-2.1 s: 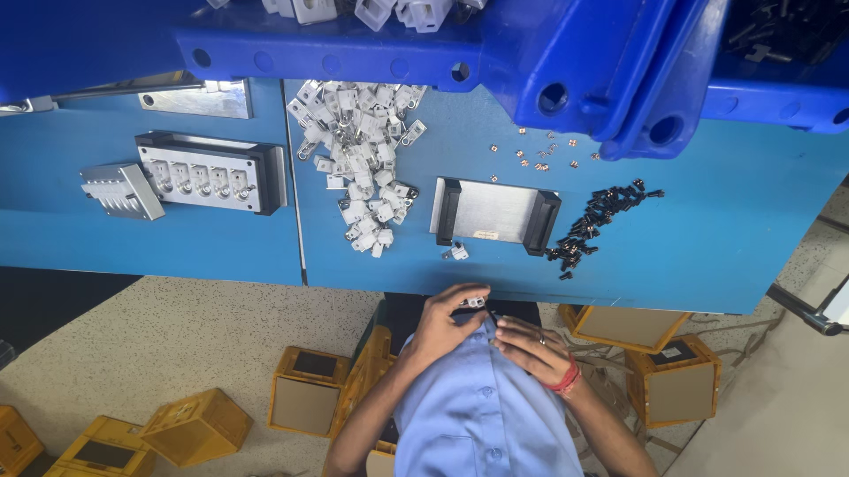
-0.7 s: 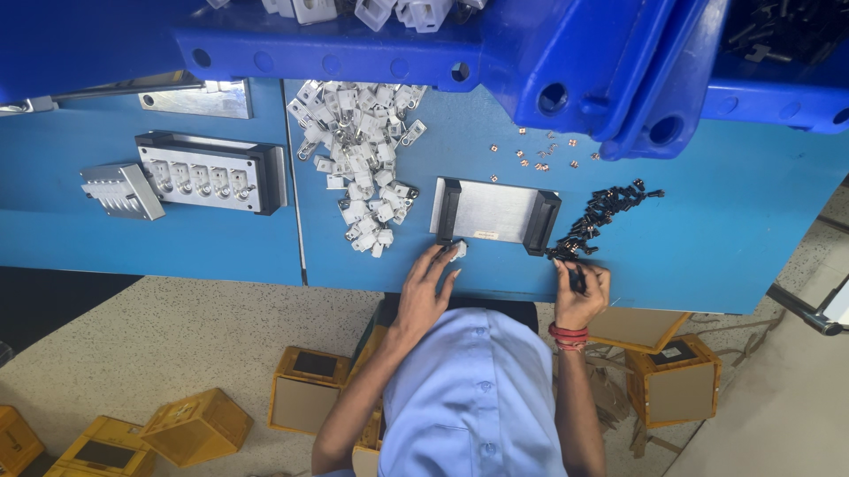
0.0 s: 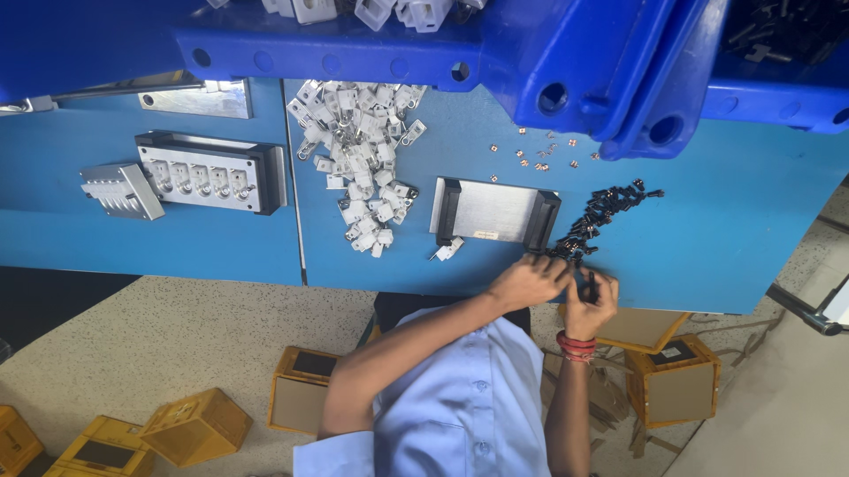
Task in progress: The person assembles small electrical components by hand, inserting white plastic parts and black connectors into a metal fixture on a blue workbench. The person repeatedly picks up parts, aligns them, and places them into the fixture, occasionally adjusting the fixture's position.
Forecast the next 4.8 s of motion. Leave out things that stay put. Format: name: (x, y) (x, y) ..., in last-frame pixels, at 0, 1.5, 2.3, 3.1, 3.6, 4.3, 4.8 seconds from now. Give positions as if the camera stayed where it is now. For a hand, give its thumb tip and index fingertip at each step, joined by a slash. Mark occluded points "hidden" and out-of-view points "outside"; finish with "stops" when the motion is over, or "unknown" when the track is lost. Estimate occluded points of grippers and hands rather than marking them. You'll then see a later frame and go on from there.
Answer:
white plastic housing: hidden hidden hidden (449, 282) (466, 302) (451, 280) (458, 268)
black tweezers: (588, 285) (523, 321) hidden (509, 326) (493, 310) (524, 292) (545, 280)
left hand: (555, 277)/(561, 264) (503, 295)/(509, 291) (481, 300)/(482, 284) (465, 288)/(451, 279) (469, 311)/(479, 291) (454, 285)/(458, 267) (403, 253)/(389, 239)
right hand: (571, 274)/(584, 267) (517, 315)/(526, 311) (484, 311)/(493, 298) (482, 325)/(493, 309) (497, 313)/(495, 304) (538, 319)/(530, 310) (527, 268)/(538, 260)

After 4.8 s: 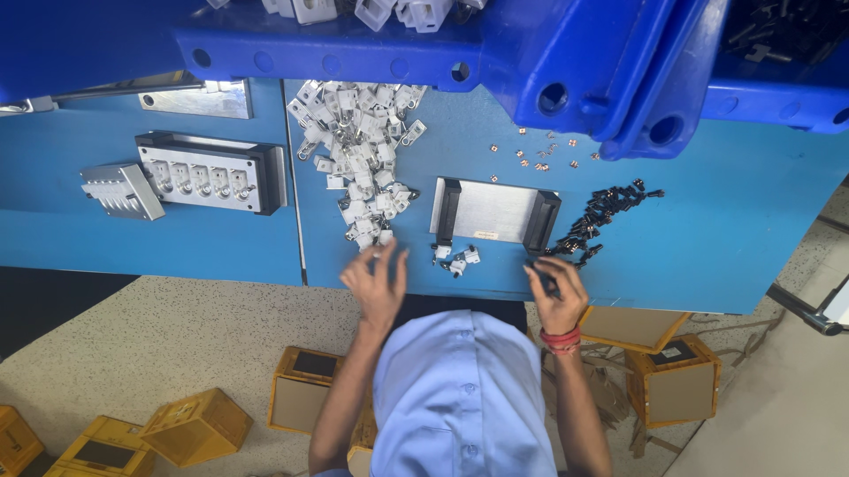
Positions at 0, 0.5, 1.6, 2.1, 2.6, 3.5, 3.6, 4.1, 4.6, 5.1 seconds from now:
white plastic housing: (385, 237) (447, 295) (458, 304) (458, 257) stops
white plastic housing: hidden (387, 238) (387, 238) (387, 238) (420, 271) (450, 298) (454, 304) (461, 309) (438, 254) (434, 251)
black tweezers: (545, 281) (501, 314) hidden (562, 276) (530, 297) (508, 304) (506, 309) (492, 335) (514, 321) (512, 306)
left hand: (403, 254)/(389, 240) (443, 292)/(456, 274) (460, 314)/(470, 292) (423, 268)/(417, 246) (423, 282)/(424, 274) (456, 308)/(469, 299) (455, 308)/(466, 285) (471, 321)/(479, 300) (445, 275)/(430, 239) (320, 262)/(314, 248)
right hand: (527, 269)/(537, 261) (487, 319)/(493, 304) (481, 342)/(480, 334) (547, 264)/(557, 257) (510, 294)/(518, 283) (498, 307)/(498, 295) (499, 331)/(497, 321) (489, 353)/(483, 340) (494, 315)/(499, 305) (510, 293)/(505, 281)

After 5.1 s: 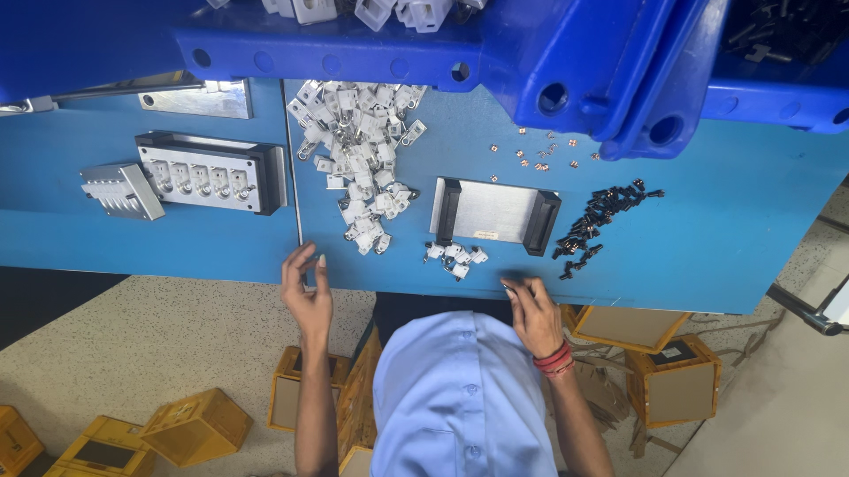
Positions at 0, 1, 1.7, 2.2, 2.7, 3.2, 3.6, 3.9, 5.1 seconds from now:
black tweezers: (512, 305) (509, 277) hidden hidden (507, 181) (496, 175) (519, 229) (485, 320) (553, 285)
small black connector: hidden hidden hidden hidden hidden hidden hidden (461, 303) (529, 260)
left hand: (320, 262)/(315, 247) (394, 252)/(381, 242) (839, 83)/outside (821, 56)/(826, 7) (766, 72)/(782, 33) (753, 104)/(782, 70) (456, 281)/(461, 265) (455, 309)/(460, 295) (466, 310)/(478, 307)
right hand: (511, 292)/(506, 280) (502, 277)/(507, 270) (517, 299)/(527, 279) (527, 220)/(515, 200) (499, 191)/(499, 180) (490, 179)/(495, 164) (500, 222)/(497, 218) (481, 312)/(476, 306) (526, 276)/(545, 262)

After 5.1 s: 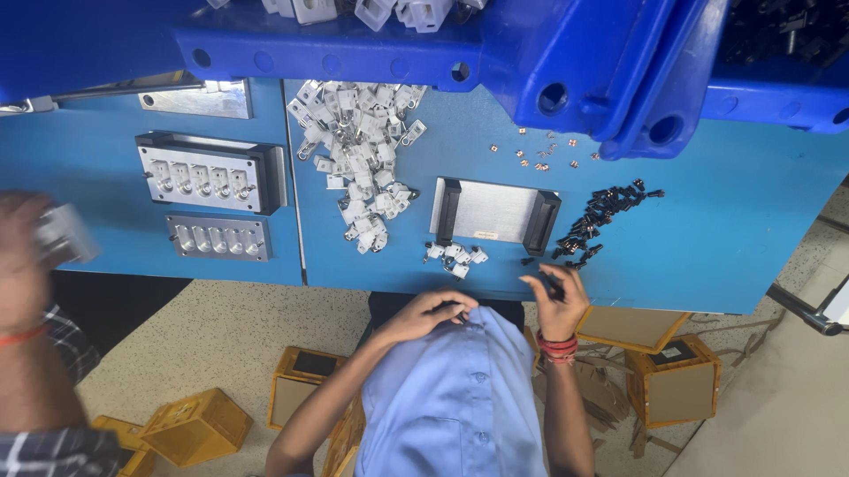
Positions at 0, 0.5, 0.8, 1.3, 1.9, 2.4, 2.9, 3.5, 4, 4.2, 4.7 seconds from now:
black tweezers: (550, 285) (496, 152) (480, 292) (520, 288) (563, 283) (586, 212) (493, 334) (591, 256) (551, 287) (536, 298) (500, 324)
left hand: (464, 310)/(475, 307) (460, 318)/(460, 308) (447, 305)/(461, 297) (465, 304)/(466, 303) (467, 304)/(475, 299) (462, 306)/(476, 298) (475, 321)/(480, 315) (469, 309)/(483, 301) (472, 315)/(475, 308) (467, 311)/(472, 302) (472, 328)/(474, 313)
right hand: (524, 275)/(543, 262) (489, 156)/(493, 146) (486, 287)/(476, 280) (468, 315)/(476, 303) (540, 272)/(562, 257) (568, 195)/(573, 195) (484, 328)/(487, 318) (574, 241)/(582, 235) (550, 257)/(544, 260) (485, 320)/(486, 313) (475, 330)/(481, 324)

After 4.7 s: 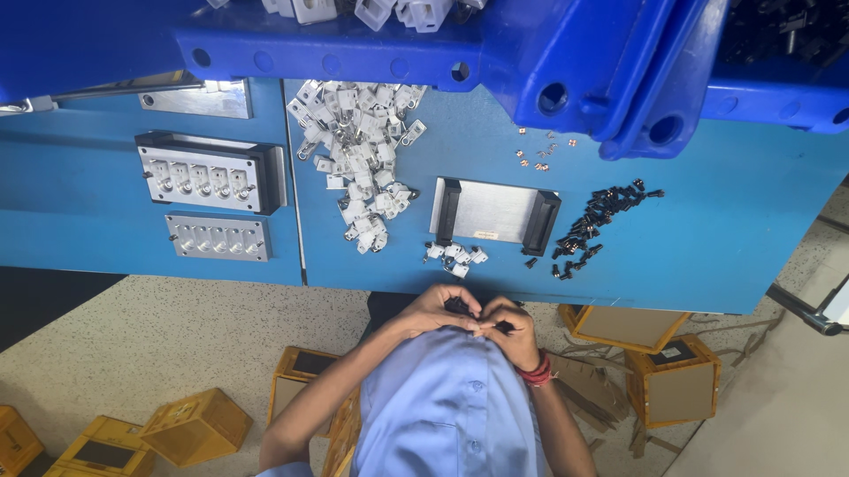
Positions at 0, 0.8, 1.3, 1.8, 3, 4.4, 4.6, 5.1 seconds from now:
black tweezers: (501, 325) (618, 228) (564, 282) (512, 334) hidden (634, 173) (613, 202) (564, 267)
left hand: (473, 328)/(475, 313) (497, 310)/(505, 302) (490, 307)/(500, 292) (495, 318)/(496, 321) (500, 304)/(509, 298) (488, 311)/(495, 306) (487, 314)/(490, 305) (485, 312)/(490, 310)
right hand: (476, 331)/(482, 324) (590, 215)/(609, 209) (570, 274)/(566, 259) (503, 326)/(510, 315) (711, 73)/(713, 64) (612, 161)/(622, 157) (537, 277)/(538, 270) (490, 323)/(497, 311)

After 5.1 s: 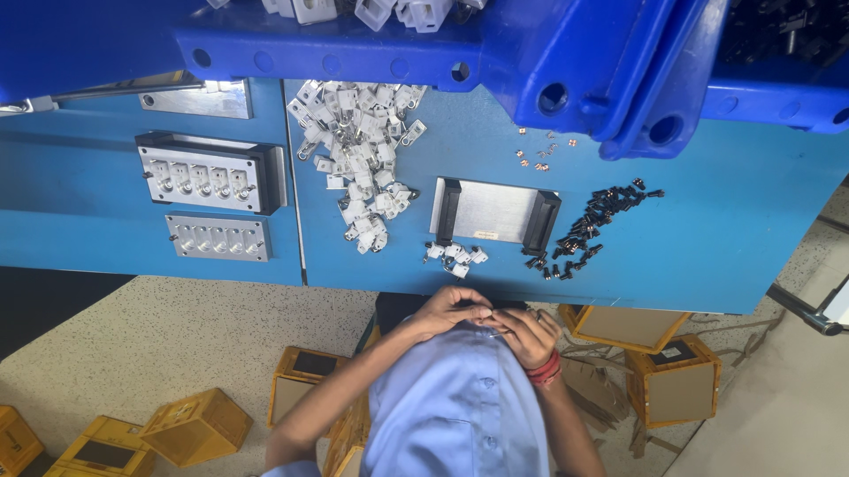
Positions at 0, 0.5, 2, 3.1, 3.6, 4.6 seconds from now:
black tweezers: (566, 267) (523, 325) (503, 318) (533, 284) (537, 173) hidden
small black connector: hidden hidden (466, 300) hidden (511, 264) (511, 264)
left hand: (487, 312)/(491, 310) (505, 323)/(504, 317) (453, 294)/(472, 285) (496, 309)/(500, 301) (460, 322)/(467, 310) (482, 319)/(487, 314)
right hand: (491, 323)/(499, 311) (502, 330)/(513, 313) (486, 311)/(487, 302) (512, 295)/(519, 272) (517, 170)/(535, 156) (494, 324)/(490, 309)

